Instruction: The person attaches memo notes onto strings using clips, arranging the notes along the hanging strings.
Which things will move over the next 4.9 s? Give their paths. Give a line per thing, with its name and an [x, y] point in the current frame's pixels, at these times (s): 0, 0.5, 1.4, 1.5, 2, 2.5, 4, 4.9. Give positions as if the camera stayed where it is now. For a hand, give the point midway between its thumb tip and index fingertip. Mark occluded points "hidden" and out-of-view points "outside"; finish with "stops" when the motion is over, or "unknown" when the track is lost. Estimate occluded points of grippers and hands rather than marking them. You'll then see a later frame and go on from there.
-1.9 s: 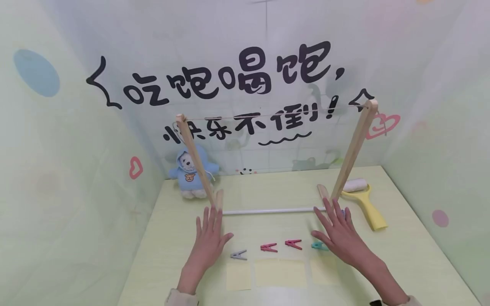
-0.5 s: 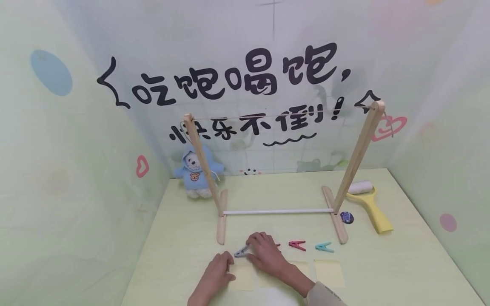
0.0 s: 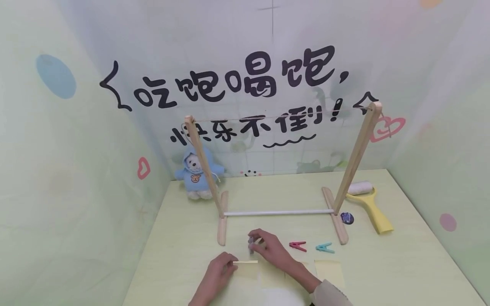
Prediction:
gray-blue clothespin: [251, 246] [257, 191] [241, 112] [239, 115] [235, 119] [231, 121] stops
yellow memo note: [247, 271] [239, 221] [239, 141] [239, 140] [237, 138] [236, 139] [237, 133] [237, 133]
left hand: [239, 266] [228, 214] [228, 135] [228, 133] [226, 131] [224, 130] [229, 152] [265, 262]
right hand: [250, 242] [258, 192] [240, 102] [239, 105] [233, 111] [228, 114] [302, 171] [280, 244]

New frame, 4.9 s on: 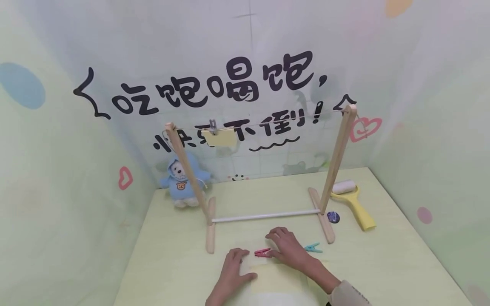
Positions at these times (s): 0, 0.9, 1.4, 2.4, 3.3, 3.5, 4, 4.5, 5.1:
red clothespin: [263, 253] [263, 252] [264, 250] [275, 195] [259, 117] [258, 117] [251, 124] stops
yellow memo note: [265, 277] [264, 277] [264, 276] [257, 214] [253, 145] stops
left hand: [254, 266] [254, 275] [254, 272] [246, 205] [240, 137] [241, 136] [240, 133] [239, 134] [238, 145]
right hand: [269, 247] [271, 254] [269, 250] [276, 192] [260, 106] [258, 106] [250, 116] [252, 116] [304, 135]

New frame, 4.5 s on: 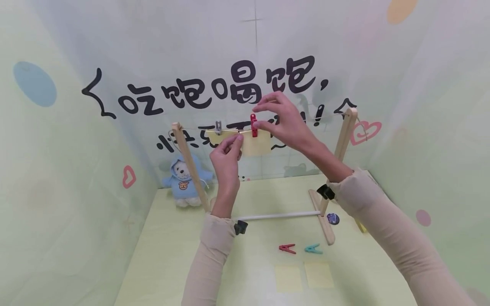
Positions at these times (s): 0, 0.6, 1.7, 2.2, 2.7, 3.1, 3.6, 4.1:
red clothespin: [287, 248] [287, 248] [287, 248] [287, 247] [289, 248] [291, 243] [298, 233] [302, 197]
yellow memo note: [289, 278] [289, 278] [289, 278] [289, 276] [287, 277] [286, 279] [289, 265] [279, 220]
left hand: [242, 135] [242, 145] [285, 270] [286, 277] [284, 280] [281, 278] [285, 268] [273, 222]
right hand: [256, 118] [306, 136] [303, 230] [293, 250] [296, 250] [295, 242] [300, 233] [306, 196]

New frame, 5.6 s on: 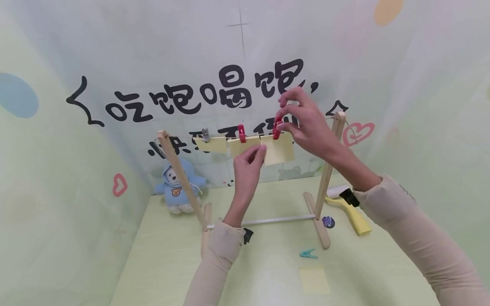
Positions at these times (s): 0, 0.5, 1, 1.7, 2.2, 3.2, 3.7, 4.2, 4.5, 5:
left hand: [267, 147] [267, 148] [271, 154] [276, 188] unknown
right hand: [279, 122] [275, 127] [288, 124] [320, 219] [316, 256] [316, 258] [315, 260] [315, 260] [315, 260] [318, 248]

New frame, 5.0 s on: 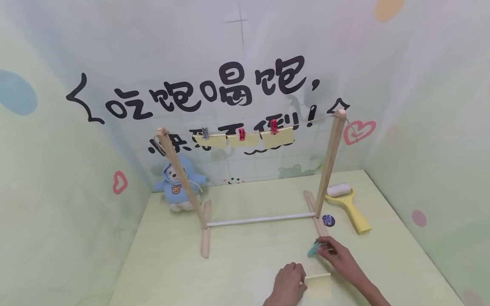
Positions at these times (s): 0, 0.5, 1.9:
teal clothespin: [314, 250] [320, 192] [313, 117]
yellow memo note: [318, 286] [311, 232] [313, 142]
left hand: [309, 286] [303, 233] [301, 141]
right hand: [318, 246] [324, 190] [313, 112]

